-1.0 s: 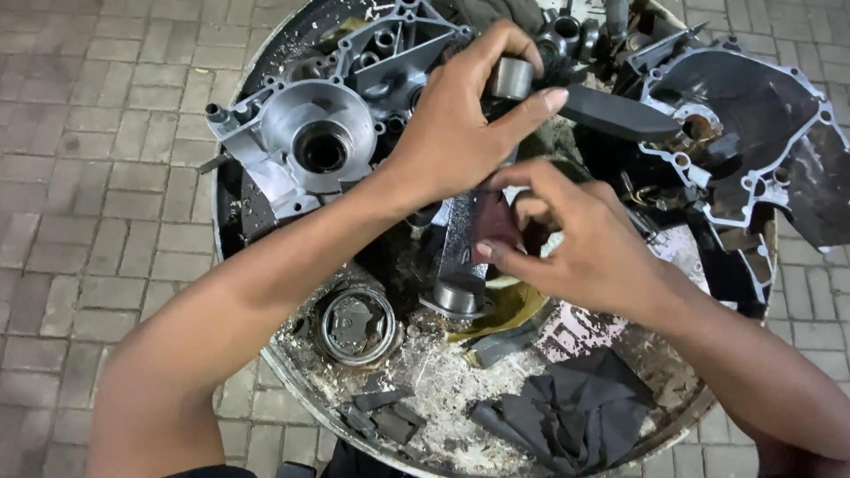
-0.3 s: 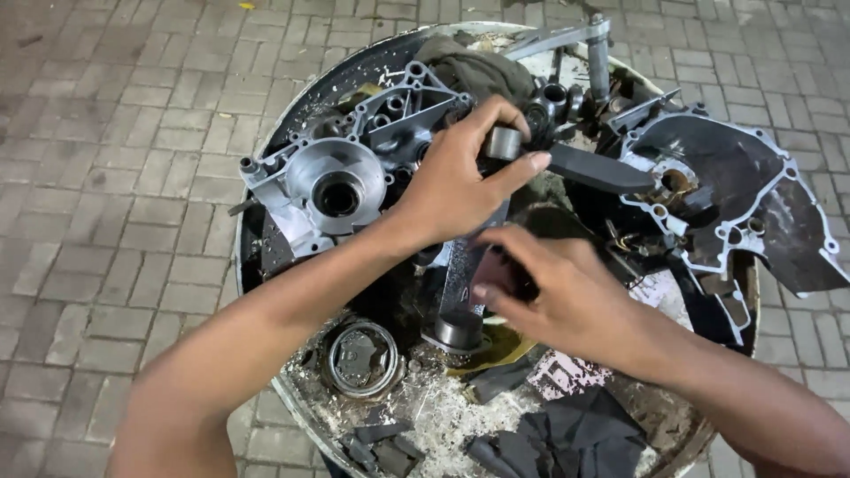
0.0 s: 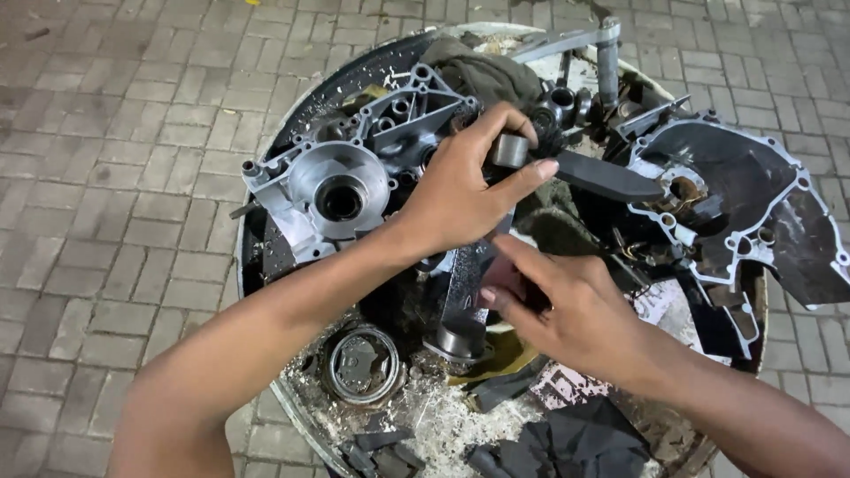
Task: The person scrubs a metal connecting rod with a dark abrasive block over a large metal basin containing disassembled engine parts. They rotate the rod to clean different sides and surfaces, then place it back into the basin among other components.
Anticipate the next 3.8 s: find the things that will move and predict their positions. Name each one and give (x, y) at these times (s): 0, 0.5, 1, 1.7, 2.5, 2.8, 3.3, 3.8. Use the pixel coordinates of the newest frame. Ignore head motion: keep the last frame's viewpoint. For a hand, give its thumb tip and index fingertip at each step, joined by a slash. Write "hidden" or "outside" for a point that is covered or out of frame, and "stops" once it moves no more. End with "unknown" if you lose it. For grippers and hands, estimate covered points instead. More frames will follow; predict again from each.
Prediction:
metal connecting rod: (473, 255) (477, 252) (479, 250) (479, 251) (480, 253) (478, 255) (472, 250) (486, 228)
dark reddish abrasive block: (505, 279) (507, 294) (490, 308) (486, 313) (473, 313) (440, 310) (518, 272) (534, 256)
left hand: (550, 170)/(532, 153) (546, 167)/(530, 152) (546, 167)/(531, 152) (546, 167)/(531, 152) (546, 173)/(529, 148) (549, 177)/(533, 148) (528, 150)/(515, 123) (503, 153)/(477, 122)
right hand: (485, 306)/(485, 245) (482, 309)/(482, 269) (493, 297)/(483, 287) (501, 318)/(479, 292) (489, 314)/(482, 310) (469, 306)/(461, 303) (531, 277)/(524, 266) (558, 266)/(549, 246)

